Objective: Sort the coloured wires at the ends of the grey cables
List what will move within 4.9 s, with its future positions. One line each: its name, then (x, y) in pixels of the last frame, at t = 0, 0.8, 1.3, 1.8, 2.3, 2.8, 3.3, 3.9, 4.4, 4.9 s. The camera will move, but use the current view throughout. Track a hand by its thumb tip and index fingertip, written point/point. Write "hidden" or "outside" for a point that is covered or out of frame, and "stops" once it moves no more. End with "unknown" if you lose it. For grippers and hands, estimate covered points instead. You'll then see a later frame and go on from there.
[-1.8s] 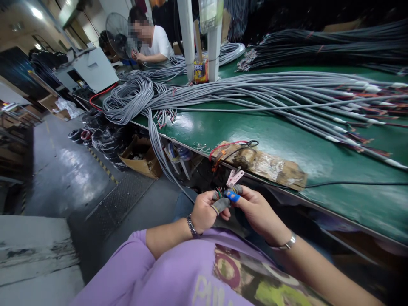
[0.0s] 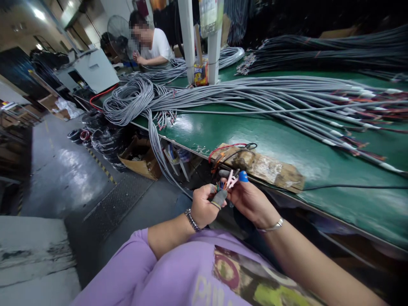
bunch of grey cables with coloured wire ends: (219, 189) (216, 193) (175, 189) (155, 133) stops
bunch of grey cables with white sleeves and coloured wire ends: (280, 99) (280, 99) (280, 99) (280, 99) (280, 99) (280, 99) (346, 53) outside (277, 126) outside
left hand: (227, 191)/(224, 199) (221, 196)/(218, 201) (214, 198)/(214, 193) (208, 154)/(207, 152) (217, 112)/(212, 103) (228, 93)/(228, 83) (231, 96)/(230, 89) (225, 98)/(227, 87) (209, 149)/(216, 140) (232, 119)/(239, 100)
right hand: (237, 171)/(226, 177) (244, 175)/(233, 181) (272, 201)/(259, 194) (297, 149)/(294, 152) (292, 147)/(284, 149) (294, 148)/(279, 150) (298, 146)/(282, 149) (298, 144)/(284, 146) (292, 145)/(287, 152) (291, 146)/(286, 151)

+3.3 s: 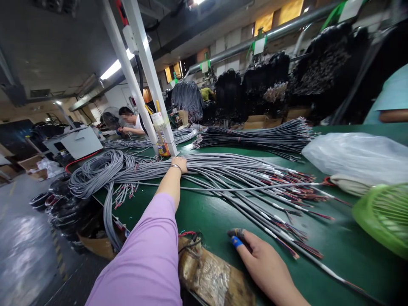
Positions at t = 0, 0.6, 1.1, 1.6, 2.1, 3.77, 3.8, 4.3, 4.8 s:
bunch of grey cables with white sleeves and coloured wire ends: (223, 171) (216, 177) (197, 226) (198, 191) (203, 220) (198, 211) (199, 212) (203, 218) (202, 212)
left hand: (186, 169)/(185, 163) (175, 176)/(177, 167) (158, 238)/(167, 222) (175, 203)/(179, 184) (152, 222)/(156, 205) (164, 216)/(159, 200) (165, 218)/(161, 202) (157, 231)/(165, 218) (162, 211)/(169, 194)
right hand: (235, 238)/(228, 236) (236, 235)/(229, 233) (232, 236)/(234, 239) (232, 236)/(233, 238) (229, 241)/(232, 246) (229, 245)/(227, 244) stops

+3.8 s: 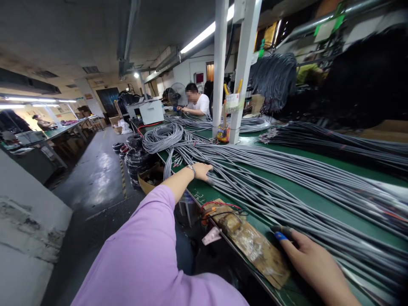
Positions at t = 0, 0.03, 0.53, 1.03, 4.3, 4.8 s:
bunch of grey cables with white sleeves and coloured wire ends: (252, 195) (252, 196) (256, 201) (257, 195) (150, 284) (170, 275)
left hand: (213, 186)/(211, 174) (214, 189)/(212, 176) (206, 194)/(213, 188) (214, 182)/(225, 171) (142, 291)/(143, 277) (166, 298)/(170, 288)

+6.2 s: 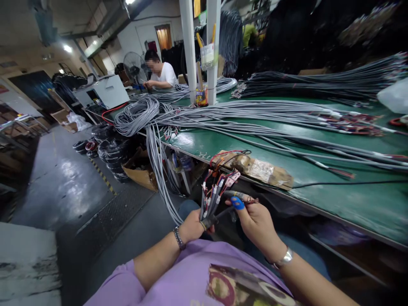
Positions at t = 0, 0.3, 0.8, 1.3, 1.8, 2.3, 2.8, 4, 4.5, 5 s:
bunch of grey cables with white sleeves and coloured wire ends: (209, 210) (213, 208) (213, 210) (193, 205) (196, 213) (164, 211) (158, 182) (218, 202) (212, 207) (211, 211)
left hand: (218, 218)/(212, 227) (221, 224)/(221, 225) (223, 225)/(226, 226) (201, 202)/(205, 211) (204, 215)/(200, 223) (161, 203)/(167, 214) (122, 218)/(119, 223) (229, 199)/(232, 207) (224, 213)/(224, 213) (233, 232)/(229, 228)
right hand: (232, 198)/(226, 203) (230, 200)/(228, 212) (223, 204)/(224, 210) (230, 209)/(218, 210) (223, 216)/(227, 221) (238, 208)/(243, 220) unknown

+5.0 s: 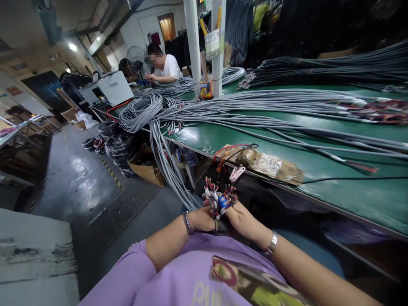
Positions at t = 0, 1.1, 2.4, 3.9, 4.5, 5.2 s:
bunch of grey cables with white sleeves and coloured wire ends: (214, 207) (211, 195) (206, 199) (209, 198) (210, 200) (201, 194)
left hand: (236, 228)/(233, 223) (227, 198)/(223, 212) (225, 203)/(221, 215) (228, 205)/(221, 215) (229, 210)/(222, 220) (218, 196)/(215, 209)
right hand: (216, 200)/(210, 211) (224, 196)/(226, 201) (237, 188)/(241, 195) (237, 191)/(235, 198) (220, 204)/(225, 211) (228, 209)/(232, 216)

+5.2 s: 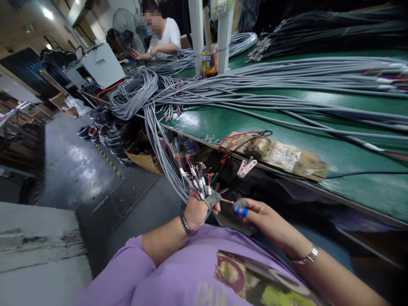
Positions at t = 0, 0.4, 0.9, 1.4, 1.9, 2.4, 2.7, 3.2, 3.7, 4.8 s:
bunch of grey cables with white sleeves and coloured wire ends: (203, 190) (210, 192) (213, 194) (209, 195) (214, 195) (211, 193) (208, 193) (207, 189) (206, 187) (212, 188)
left hand: (222, 193)/(218, 206) (229, 199)/(224, 210) (233, 206)/(223, 218) (230, 201)/(223, 214) (235, 207)/(225, 218) (231, 205)/(222, 216) (229, 201)/(221, 215) (227, 195)/(224, 209) (227, 194)/(223, 210) (234, 198)/(227, 211)
right hand: (235, 208)/(237, 213) (228, 199)/(230, 203) (231, 198)/(231, 200) (229, 202)/(231, 206) (231, 198)/(227, 191) (235, 192)/(231, 191) (231, 202)/(228, 200) (231, 194)/(235, 202) (230, 198)/(228, 196) (241, 187)/(240, 188)

